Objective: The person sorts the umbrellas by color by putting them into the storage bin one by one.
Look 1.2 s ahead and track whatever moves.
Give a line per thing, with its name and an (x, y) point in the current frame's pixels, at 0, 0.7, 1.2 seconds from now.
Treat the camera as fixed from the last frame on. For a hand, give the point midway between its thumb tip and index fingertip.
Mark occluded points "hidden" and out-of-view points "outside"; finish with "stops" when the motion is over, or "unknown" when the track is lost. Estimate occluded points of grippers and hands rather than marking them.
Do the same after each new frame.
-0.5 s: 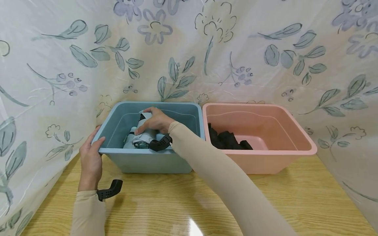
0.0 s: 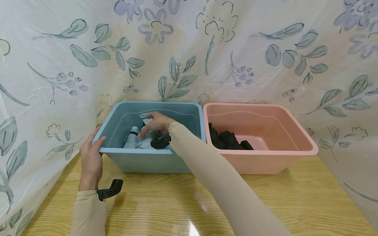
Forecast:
light blue folded umbrella: (146, 134) (145, 142) (145, 142)

